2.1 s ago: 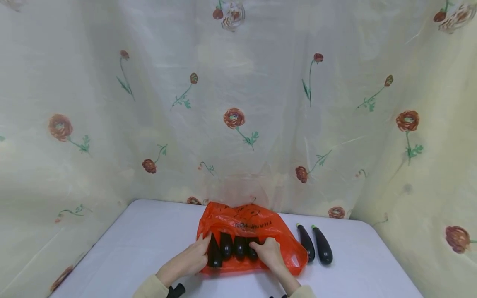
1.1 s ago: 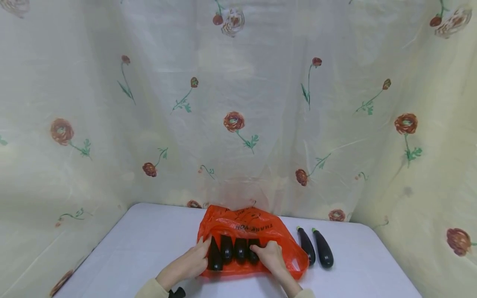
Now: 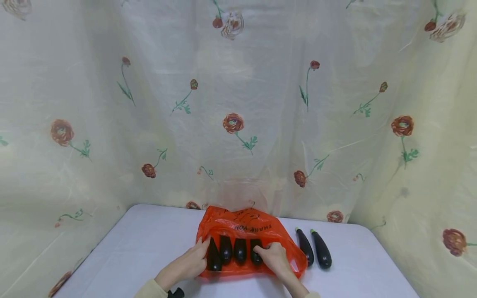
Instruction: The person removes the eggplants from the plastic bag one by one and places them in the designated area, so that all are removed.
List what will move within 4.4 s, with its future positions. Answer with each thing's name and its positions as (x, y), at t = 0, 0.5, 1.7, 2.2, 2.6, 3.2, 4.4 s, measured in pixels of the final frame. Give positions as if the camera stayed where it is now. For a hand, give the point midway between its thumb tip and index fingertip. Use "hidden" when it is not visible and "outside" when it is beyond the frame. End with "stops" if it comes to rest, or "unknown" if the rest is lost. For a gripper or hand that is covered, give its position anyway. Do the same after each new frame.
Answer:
dark purple eggplant: (256, 251) (257, 251) (262, 264) (265, 270) (264, 269) (266, 266) (307, 237)
right hand: (263, 245) (264, 246) (271, 262) (275, 269) (275, 269) (277, 263) (314, 236)

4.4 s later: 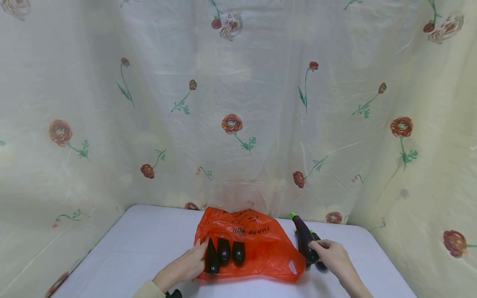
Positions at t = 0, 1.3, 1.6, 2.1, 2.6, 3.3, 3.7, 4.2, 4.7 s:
dark purple eggplant: (306, 238) (333, 244) (335, 247) (336, 252) stops
right hand: (313, 238) (337, 241) (339, 245) (340, 250) (341, 249) (346, 242) (332, 235) (306, 234) (279, 238)

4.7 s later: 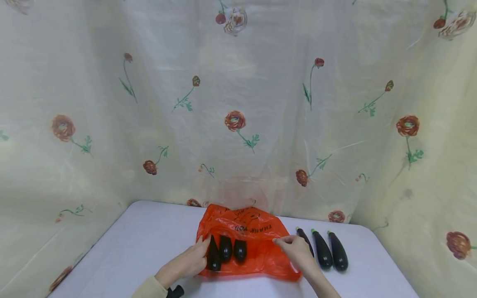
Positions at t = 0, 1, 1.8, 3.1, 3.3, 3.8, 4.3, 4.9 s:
right hand: (281, 236) (253, 245) (248, 243) (248, 243) (248, 242) (250, 244) (249, 251) (254, 254)

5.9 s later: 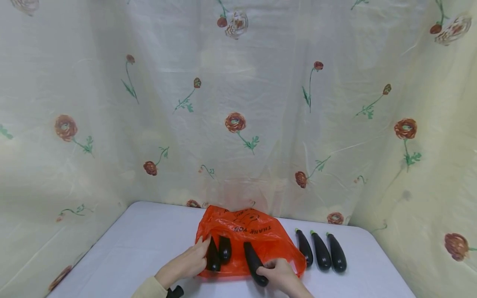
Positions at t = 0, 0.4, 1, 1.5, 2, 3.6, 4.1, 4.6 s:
dark purple eggplant: (255, 263) (258, 264) (262, 262) (260, 265) (279, 247) (347, 238) (354, 248) hidden
right hand: (264, 263) (268, 262) (275, 259) (275, 262) (291, 247) (350, 238) (354, 245) unknown

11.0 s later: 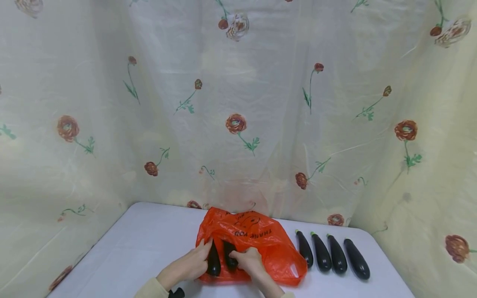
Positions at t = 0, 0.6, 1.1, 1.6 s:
dark purple eggplant: (230, 254) (237, 259) (244, 265) (251, 272)
right hand: (239, 250) (245, 257) (256, 264) (263, 273)

